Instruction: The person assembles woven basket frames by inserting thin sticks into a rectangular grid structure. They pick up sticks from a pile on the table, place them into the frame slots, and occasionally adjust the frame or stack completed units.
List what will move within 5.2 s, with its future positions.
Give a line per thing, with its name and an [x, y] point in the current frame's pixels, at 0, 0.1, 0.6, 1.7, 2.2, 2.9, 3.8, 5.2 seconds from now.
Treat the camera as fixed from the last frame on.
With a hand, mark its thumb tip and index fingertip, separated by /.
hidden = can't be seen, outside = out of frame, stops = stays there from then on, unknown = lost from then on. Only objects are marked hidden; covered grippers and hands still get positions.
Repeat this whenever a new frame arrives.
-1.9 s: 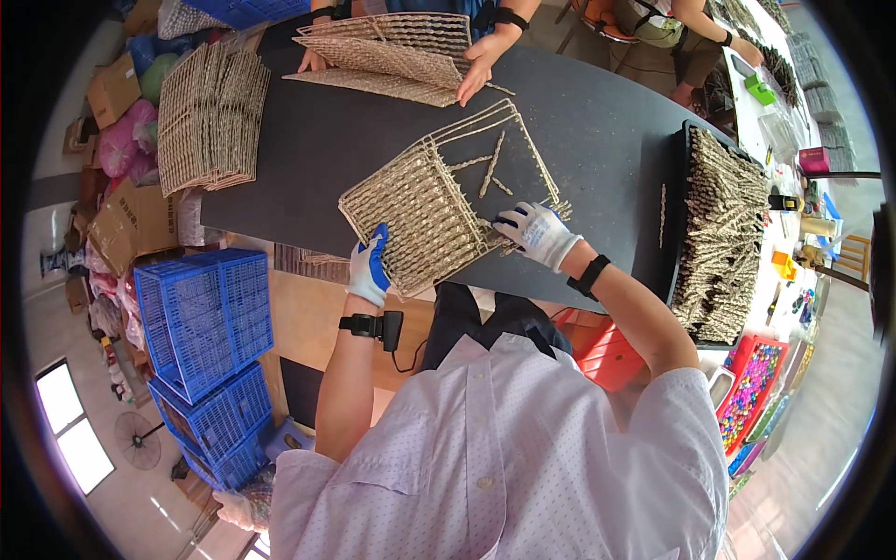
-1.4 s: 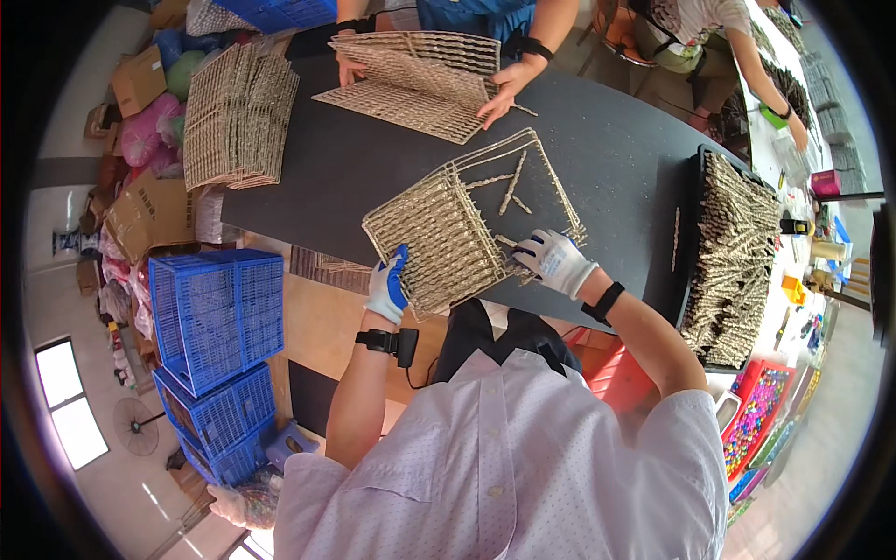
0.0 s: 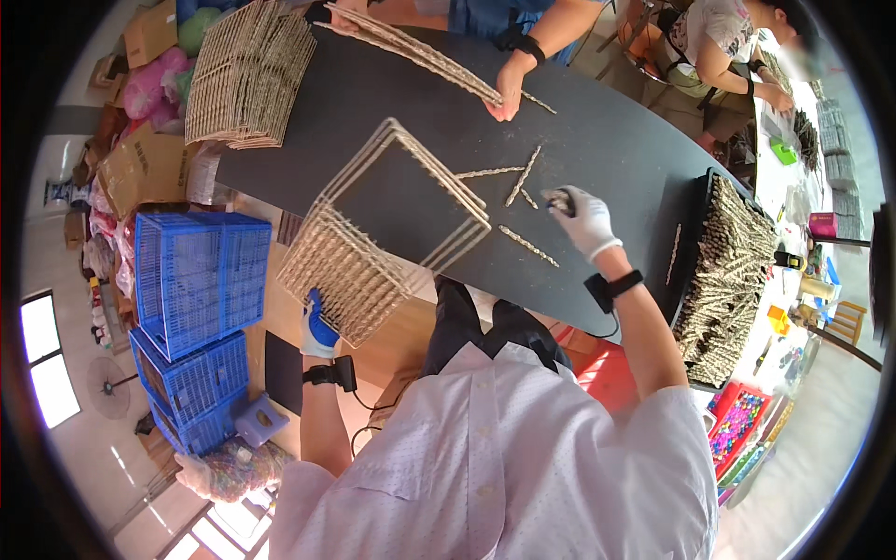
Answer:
rectangular woven basket frame: [375, 241] [360, 246] [365, 258] [375, 241] [398, 214] [339, 177] [416, 208] [440, 199]
small bunch of twisted sticks: [560, 202] [547, 195] [502, 178] [569, 216] [612, 196] [621, 212] stops
left hand: [315, 293]/[324, 281] [306, 302]/[319, 287] [312, 320]/[319, 309] [320, 295]/[325, 284] [328, 249]/[330, 239] [326, 234]/[335, 201] [416, 217]/[408, 176] [444, 195]/[425, 170]
right hand: [563, 202]/[561, 188] [528, 203]/[521, 190] [492, 190]/[483, 181] [572, 227]/[570, 199] [598, 192]/[613, 159] [367, 292]/[368, 217] [495, 234]/[493, 218] [499, 170]/[495, 180]

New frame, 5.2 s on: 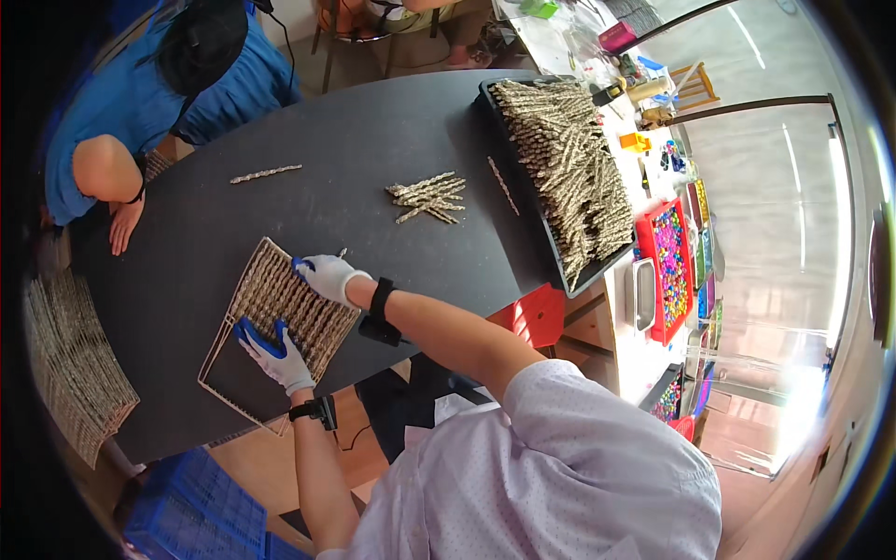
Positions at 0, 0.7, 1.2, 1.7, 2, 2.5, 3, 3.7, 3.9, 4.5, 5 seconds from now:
rectangular woven basket frame: [277, 330] [272, 332] [263, 326] [267, 324] [281, 336] [284, 323] [295, 317] [287, 326] stops
left hand: [277, 324]/[245, 318] [263, 332]/[238, 328] [262, 329]/[239, 322] [266, 324]/[244, 317] [280, 317]/[258, 310] [291, 309]/[261, 303] [296, 302]/[275, 299] [309, 310]/[269, 325] [286, 311]/[268, 332] [290, 310]/[273, 326] [263, 300]/[270, 322]
right hand: [298, 262]/[303, 268] [273, 267]/[288, 268] [254, 259]/[271, 262] [257, 251]/[272, 256] [330, 272]/[346, 271] [287, 232]/[305, 226] [328, 241]/[341, 232] [297, 297]/[275, 279] [295, 299]/[273, 282] [296, 300]/[278, 285] [297, 299]/[281, 287]

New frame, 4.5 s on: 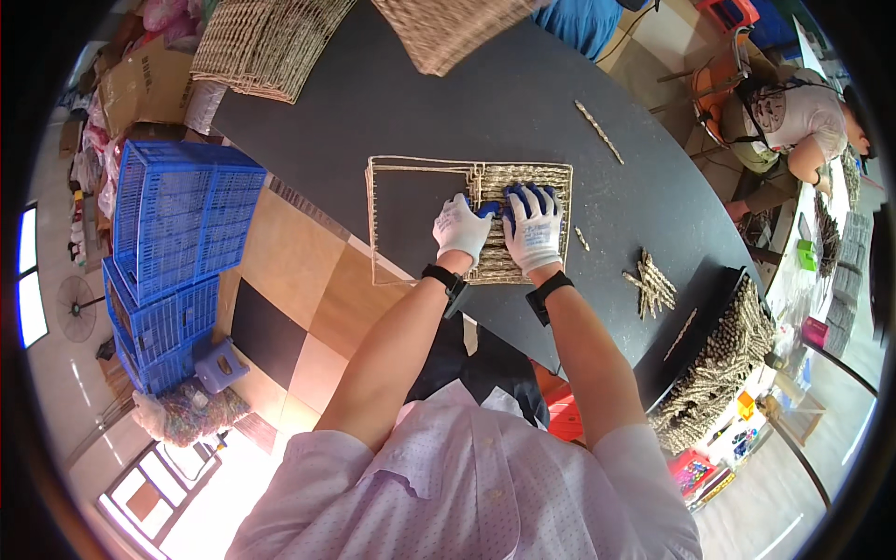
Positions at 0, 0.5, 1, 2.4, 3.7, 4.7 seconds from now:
rectangular woven basket frame: [470, 221] [473, 218] [471, 220] [468, 227] [469, 229] [455, 211]
large bunch of twisted sticks: hidden hidden hidden [514, 232] [518, 212] [700, 274]
left hand: [492, 214]/[464, 203] [493, 187]/[468, 200] [484, 210]/[462, 198] [481, 206]/[475, 201] [475, 213]/[472, 200] [445, 223]/[440, 201]
right hand: [508, 217]/[512, 194] [508, 218]/[512, 197] [506, 215]/[512, 193] [504, 249]/[500, 201] [506, 236]/[512, 190] [642, 239]/[654, 224]

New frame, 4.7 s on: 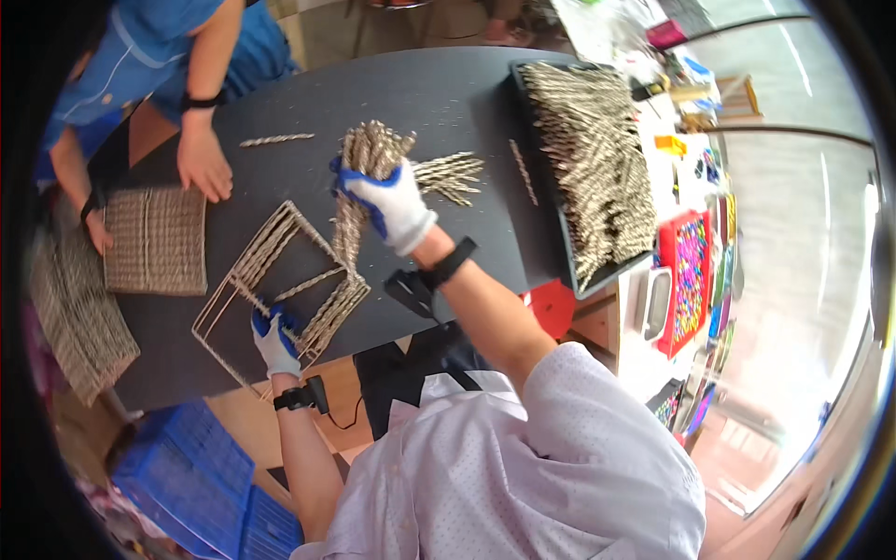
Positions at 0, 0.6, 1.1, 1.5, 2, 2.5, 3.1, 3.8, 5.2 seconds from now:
rectangular woven basket frame: [277, 297] [265, 295] [271, 300] [271, 299] [295, 317] [300, 307] [293, 298] [286, 282] [283, 303]
large bunch of twisted sticks: [370, 165] [642, 249] [612, 235] [612, 235] hidden hidden hidden hidden hidden
handful of twisted sticks: [330, 316] [317, 314] [325, 315] [333, 312] [356, 322] [354, 300] [351, 298] [327, 312] [316, 257]
handful of twisted sticks: [266, 246] [253, 241] [260, 246] [280, 234] [315, 257] [338, 260] [338, 254] [321, 223] [275, 245]
left hand: [278, 312]/[263, 301] [263, 304]/[253, 294] [263, 298]/[262, 295] [278, 292]/[271, 286] [310, 316]/[286, 309] [315, 310]/[289, 296] [306, 301]/[287, 287] [293, 275]/[288, 266] [282, 295]/[282, 288]
right hand: [343, 186]/[350, 159] [590, 246]/[582, 214] [601, 233]/[600, 197] [555, 223]/[552, 190] [341, 326]/[338, 282] [347, 305]/[325, 282] [341, 316]/[333, 296] [336, 320]/[334, 294] [319, 276]/[310, 254]

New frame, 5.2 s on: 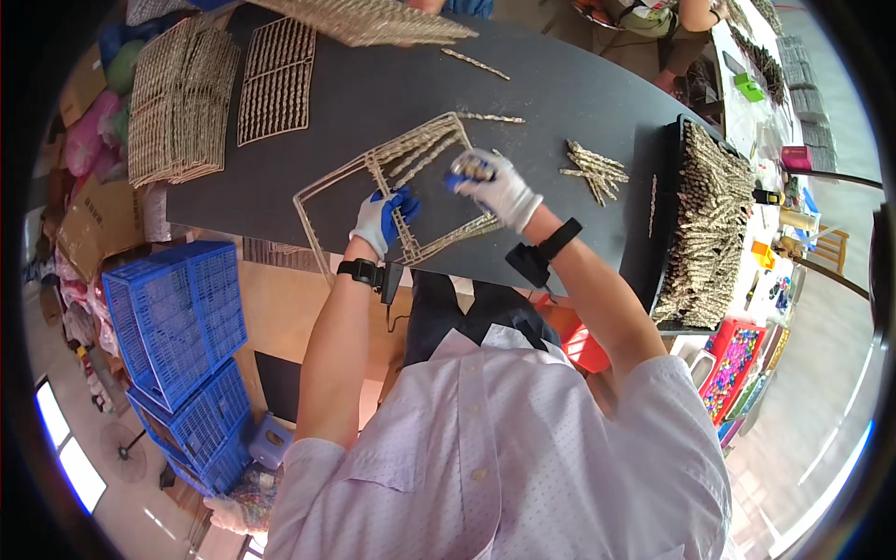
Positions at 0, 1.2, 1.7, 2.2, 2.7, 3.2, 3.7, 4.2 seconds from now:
rectangular woven basket frame: [395, 202] [412, 229] [399, 220] [404, 216] [393, 204] [411, 211] [410, 216] [398, 190]
handful of twisted sticks: [473, 169] [602, 146] stops
handful of twisted sticks: [417, 148] [429, 179] [417, 172] [437, 165] [440, 179] [431, 163] [464, 122] [459, 168]
left hand: [399, 194]/[401, 188] [423, 214]/[424, 214] [414, 208]/[407, 208] [423, 201]/[407, 196] [407, 202]/[393, 186] [422, 205]/[412, 201] [415, 206]/[412, 204] [407, 192]/[394, 173]
right hand: [461, 188]/[461, 166] [455, 181]/[424, 159] [432, 184]/[426, 161] [456, 180]/[441, 146] [440, 192]/[433, 175] [443, 174]/[435, 141] [453, 115]/[461, 104] [455, 178]/[454, 170]

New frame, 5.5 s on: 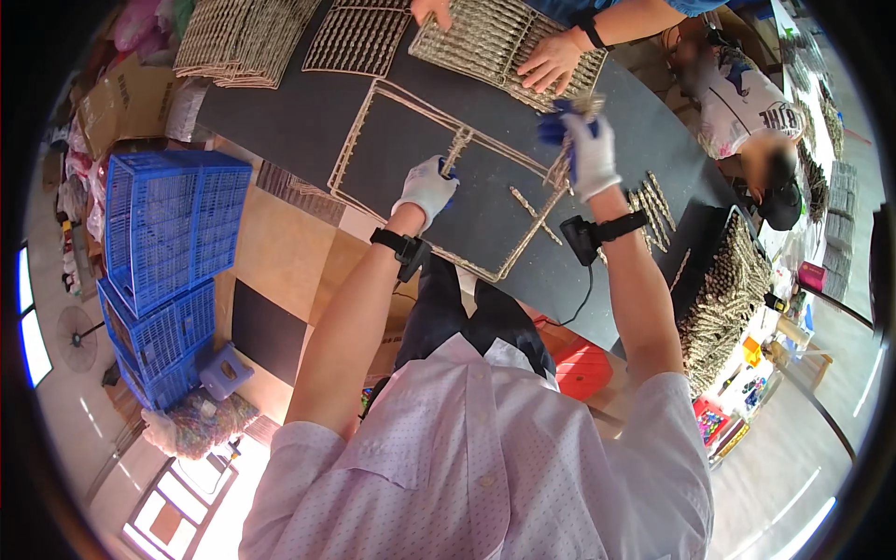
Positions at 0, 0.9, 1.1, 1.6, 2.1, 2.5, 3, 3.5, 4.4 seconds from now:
rectangular woven basket frame: [448, 179] [362, 205] [357, 206] [282, 269] [281, 260] [302, 190] [324, 172] [309, 185] hidden
handful of twisted sticks: [577, 134] [581, 255] [627, 239] [634, 254] stops
left hand: [453, 180]/[446, 170] [360, 204]/[356, 196] [360, 203]/[349, 198] [287, 257]/[283, 257] [296, 254]/[294, 254] [323, 190]/[323, 186] [345, 172]/[342, 168] [367, 206]/[362, 200] [222, 125]/[210, 118]
right hand: [569, 114]/[569, 107] [573, 261]/[569, 244] [622, 251]/[621, 232] [587, 236]/[595, 210] [498, 220]/[504, 197] [513, 228]/[527, 213] [529, 239]/[539, 230] [504, 237]/[520, 228] [361, 121]/[381, 117]

